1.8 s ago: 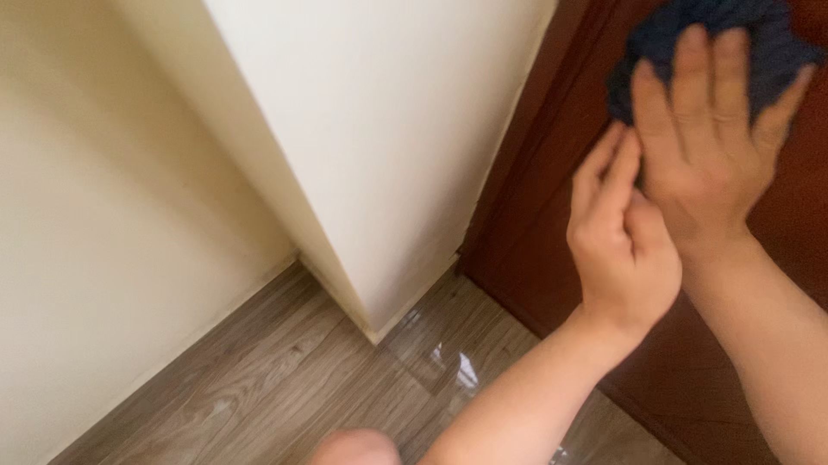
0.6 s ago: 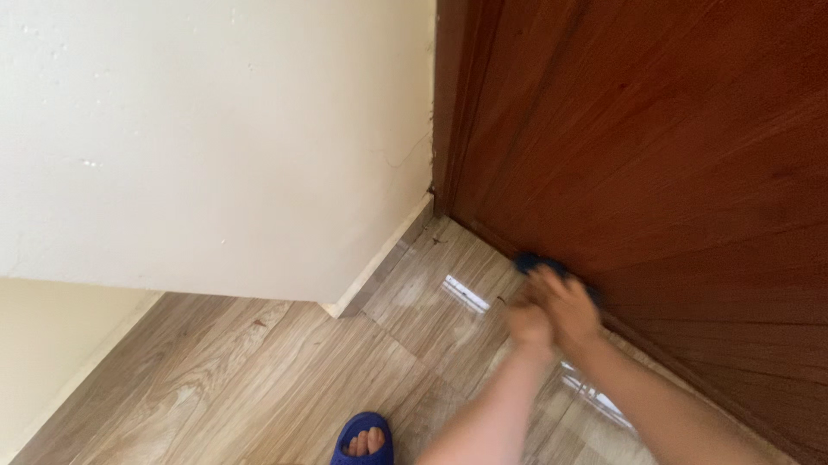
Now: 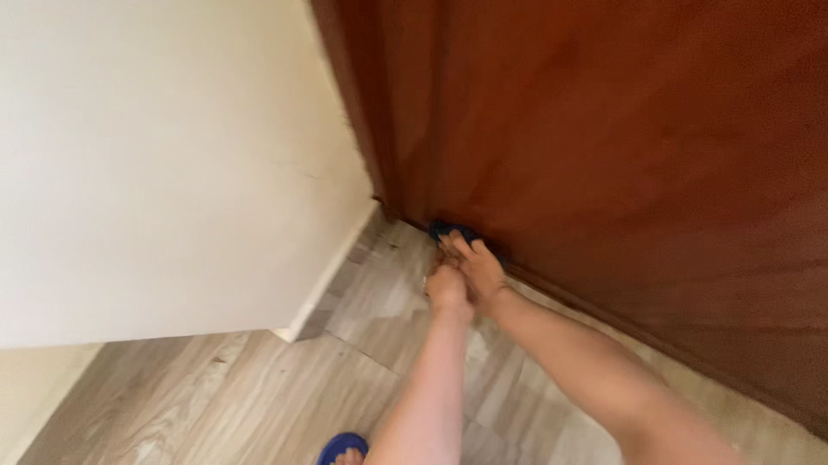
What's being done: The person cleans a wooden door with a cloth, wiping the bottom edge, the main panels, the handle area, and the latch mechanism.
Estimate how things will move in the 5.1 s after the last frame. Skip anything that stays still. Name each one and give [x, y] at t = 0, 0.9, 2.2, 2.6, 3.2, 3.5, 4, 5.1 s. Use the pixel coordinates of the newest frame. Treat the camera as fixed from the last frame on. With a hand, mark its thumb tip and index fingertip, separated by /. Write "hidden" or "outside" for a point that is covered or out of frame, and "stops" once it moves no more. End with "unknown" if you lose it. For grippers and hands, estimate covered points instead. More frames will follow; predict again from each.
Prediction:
dark blue cloth: [454, 236] [582, 315] [734, 407] [705, 396] [626, 332] [565, 289] [666, 364] [441, 215]
left hand: [456, 257]/[460, 242] [580, 322]/[582, 316] [715, 414]/[705, 393] [708, 406]/[699, 398] [628, 349]/[617, 345] [567, 293]/[560, 298] [647, 361]/[635, 356] [471, 245]/[470, 243]
right hand: [467, 275]/[447, 250] [581, 353]/[565, 317] [718, 420]/[741, 417] [693, 413]/[719, 418] [634, 356]/[620, 342] [570, 301]/[575, 298] [655, 367]/[677, 376] [462, 254]/[453, 214]

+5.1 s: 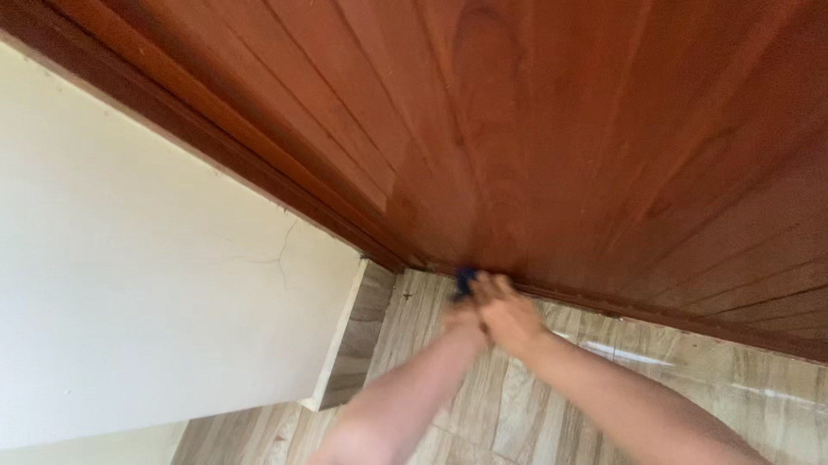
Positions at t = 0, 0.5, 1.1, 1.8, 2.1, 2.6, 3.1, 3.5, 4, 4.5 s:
dark blue cloth: [467, 282] [446, 267] [295, 201] [302, 175] [385, 239] [532, 215] hidden hidden [510, 122] [514, 116]
left hand: [507, 300]/[506, 297] [455, 269]/[449, 262] [318, 231]/[278, 209] [319, 198]/[281, 182] [390, 255]/[360, 238] [522, 269]/[515, 222] unknown
right hand: [497, 320]/[476, 281] [478, 288]/[450, 257] [354, 252]/[293, 218] [354, 223]/[311, 190] [374, 256]/[348, 229] [571, 239]/[569, 209] unknown

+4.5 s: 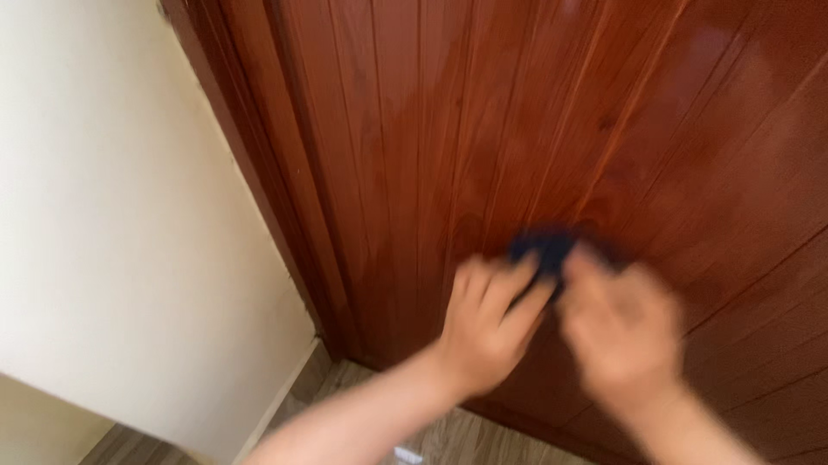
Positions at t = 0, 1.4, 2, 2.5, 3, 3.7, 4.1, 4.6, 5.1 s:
dark blue cloth: [554, 258] [400, 317] [480, 295] [511, 372] [424, 346] [560, 383] [577, 351] [775, 261] [729, 333]
left hand: [541, 304]/[548, 276] [395, 337]/[396, 329] [452, 321]/[449, 310] [501, 392]/[499, 389] [418, 358]/[412, 354] [557, 401]/[556, 394] [562, 390]/[575, 359] [681, 322]/[725, 296] [677, 373]/[706, 349]
right hand: [582, 306]/[580, 281] [418, 351]/[410, 332] [480, 342]/[469, 309] [527, 406]/[513, 375] [439, 377]/[427, 349] [587, 419]/[574, 391] [584, 373]/[580, 347] [734, 332]/[746, 317] [711, 370]/[713, 359]

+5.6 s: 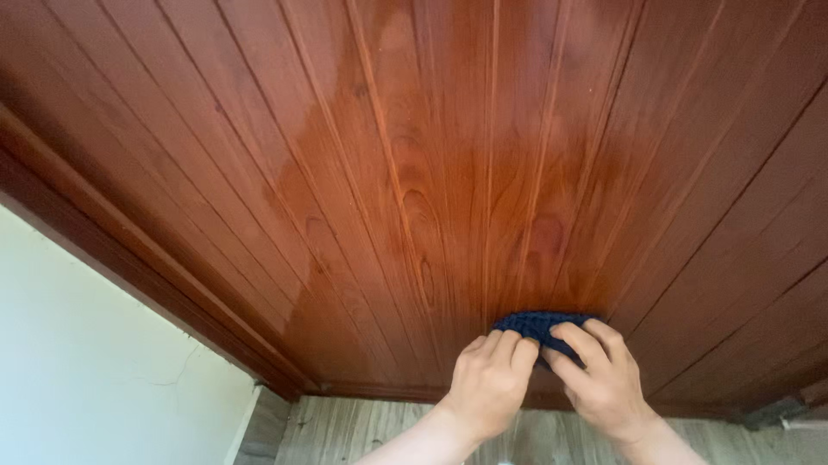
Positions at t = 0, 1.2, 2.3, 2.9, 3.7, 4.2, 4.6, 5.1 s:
dark blue cloth: [545, 331] [527, 3] [560, 101] [564, 288] [601, 293] [587, 347] [634, 308] [589, 378]
left hand: [528, 363]/[538, 339] [496, 122]/[491, 43] [520, 177]/[540, 123] [547, 310]/[560, 280] [574, 328]/[588, 302] [569, 367]/[580, 345] [599, 335]/[613, 312] [570, 391]/[577, 382]
right hand: [558, 357]/[552, 350] [574, 111]/[551, 67] [587, 155]/[585, 130] [586, 301]/[576, 285] [608, 317]/[610, 308] [603, 365]/[595, 348] [648, 338]/[637, 323] [607, 404]/[594, 383]

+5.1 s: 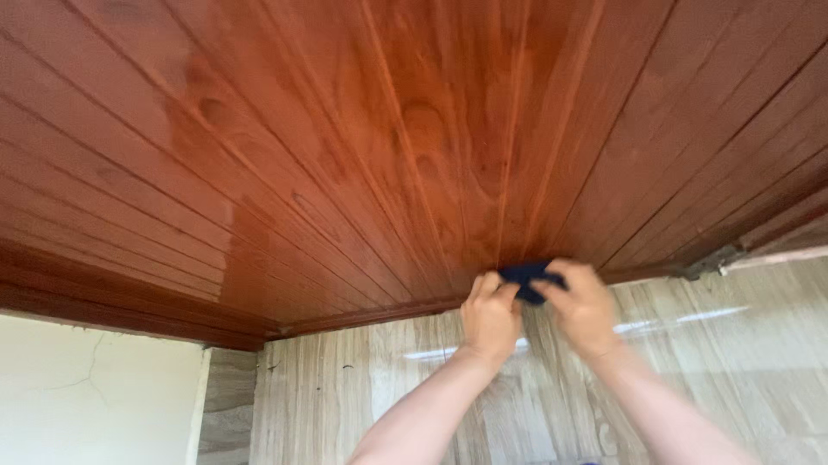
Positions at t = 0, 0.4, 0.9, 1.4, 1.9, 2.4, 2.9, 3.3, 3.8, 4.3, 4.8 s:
dark blue cloth: [530, 279] [557, 272] [653, 214] [675, 213] [657, 286] [795, 259] outside outside outside hidden hidden
left hand: [514, 299]/[519, 288] [538, 293]/[540, 282] [613, 264]/[625, 234] [637, 267]/[652, 238] [636, 310]/[643, 299] [749, 301]/[779, 265] outside [787, 289]/[824, 233] outside unknown
right hand: [554, 298]/[537, 282] [577, 288]/[562, 274] [667, 255]/[662, 232] [689, 259]/[686, 233] [653, 314]/[659, 292] [755, 292]/[783, 270] [768, 261]/[825, 237] [766, 223]/[811, 207] outside unknown

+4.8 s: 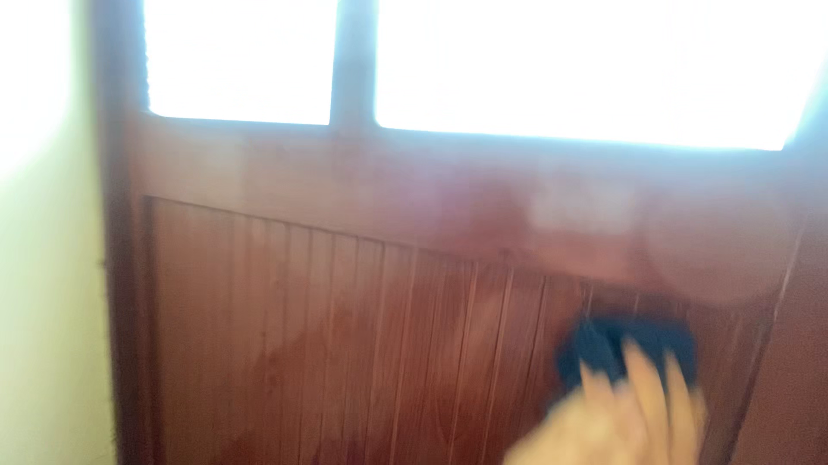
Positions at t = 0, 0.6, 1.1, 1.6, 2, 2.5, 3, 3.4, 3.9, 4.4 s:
dark blue cloth: [627, 358] [605, 270] [396, 185] [399, 129] [431, 129] [289, 176] [586, 153] [688, 108] [637, 425] [581, 438]
left hand: [648, 410]/[663, 358] [603, 381]/[596, 334] [412, 271]/[416, 224] [389, 222]/[392, 179] [394, 199]/[399, 168] [270, 239]/[273, 215] [528, 256]/[552, 220] [649, 198]/[671, 155] outside/[626, 460] outside
right hand: [600, 305]/[619, 277] [562, 312]/[571, 276] [421, 232]/[410, 205] [399, 183]/[372, 153] [417, 170]/[411, 148] [291, 225]/[272, 201] [542, 191]/[558, 167] [652, 147]/[682, 114] [608, 431]/[611, 409] outside/[573, 450]

